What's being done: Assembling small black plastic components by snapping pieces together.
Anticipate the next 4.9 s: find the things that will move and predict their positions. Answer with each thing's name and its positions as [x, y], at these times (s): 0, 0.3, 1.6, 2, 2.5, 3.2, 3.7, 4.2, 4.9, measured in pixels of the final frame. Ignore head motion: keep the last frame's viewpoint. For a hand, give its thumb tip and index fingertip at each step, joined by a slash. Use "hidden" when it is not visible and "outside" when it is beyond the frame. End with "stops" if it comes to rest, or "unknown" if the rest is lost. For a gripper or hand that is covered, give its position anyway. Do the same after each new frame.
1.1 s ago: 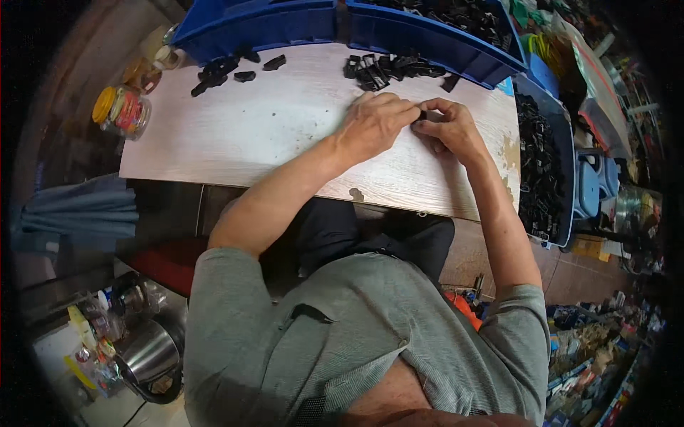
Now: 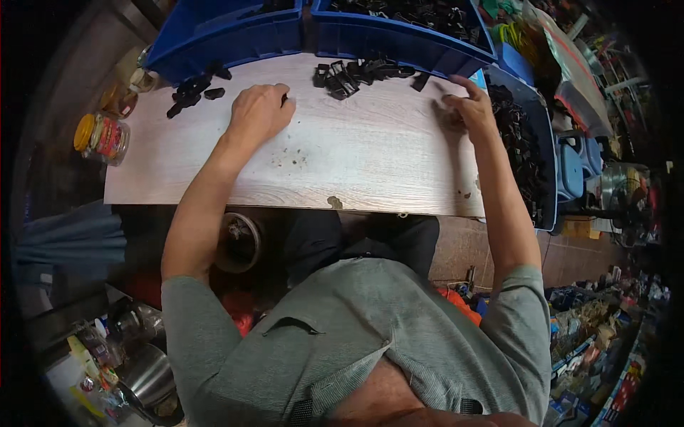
black plastic insert: [284, 98] [289, 95] [382, 115] [383, 118] [405, 127] [440, 99] hidden hidden hidden
black plastic buckle frame: [420, 81] [417, 82] [381, 126] [383, 130] [404, 131] [441, 100] hidden hidden hidden
black plastic insert: [214, 93] [214, 93] [214, 93] [214, 93] [214, 93] [241, 89] [261, 86] [261, 91] [375, 123]
black plastic buckle frame: [406, 72] [406, 72] [406, 72] [406, 72] [406, 72] [406, 72] [406, 72] [404, 80] [370, 129]
left hand: [283, 97]/[279, 92] [281, 100]/[277, 92] [371, 118]/[377, 107] [368, 120]/[377, 111] [379, 132]/[396, 125] [229, 90]/[223, 83] [259, 101]/[266, 91] [258, 96]/[260, 85] [359, 122]/[369, 111]
right hand: [443, 96]/[447, 79] [420, 87]/[424, 73] [383, 124]/[391, 118] [381, 138]/[387, 125] [386, 139]/[391, 126] [447, 107]/[449, 106] [415, 81]/[426, 67] [404, 84]/[415, 79] [371, 130]/[377, 119]

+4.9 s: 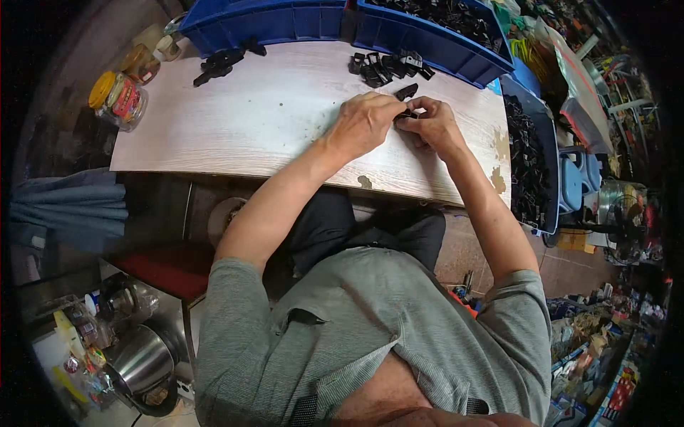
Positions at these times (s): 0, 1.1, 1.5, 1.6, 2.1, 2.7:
black plastic insert: [407, 112] [401, 114] [480, 99] [496, 112] hidden hidden
black plastic buckle frame: [405, 116] [398, 116] [479, 99] [495, 112] hidden hidden
black plastic insert: [201, 80] [201, 80] [210, 82] [225, 82] [278, 85] [368, 92]
left hand: [389, 111]/[399, 102] [369, 98]/[377, 87] [207, 85]/[208, 77] [219, 89]/[218, 80] [271, 95]/[271, 80] [360, 98]/[363, 84]
right hand: [398, 121]/[403, 112] [407, 123]/[410, 114] [485, 105]/[486, 107] [497, 104]/[499, 106] [408, 96]/[413, 84] [401, 110]/[408, 100]

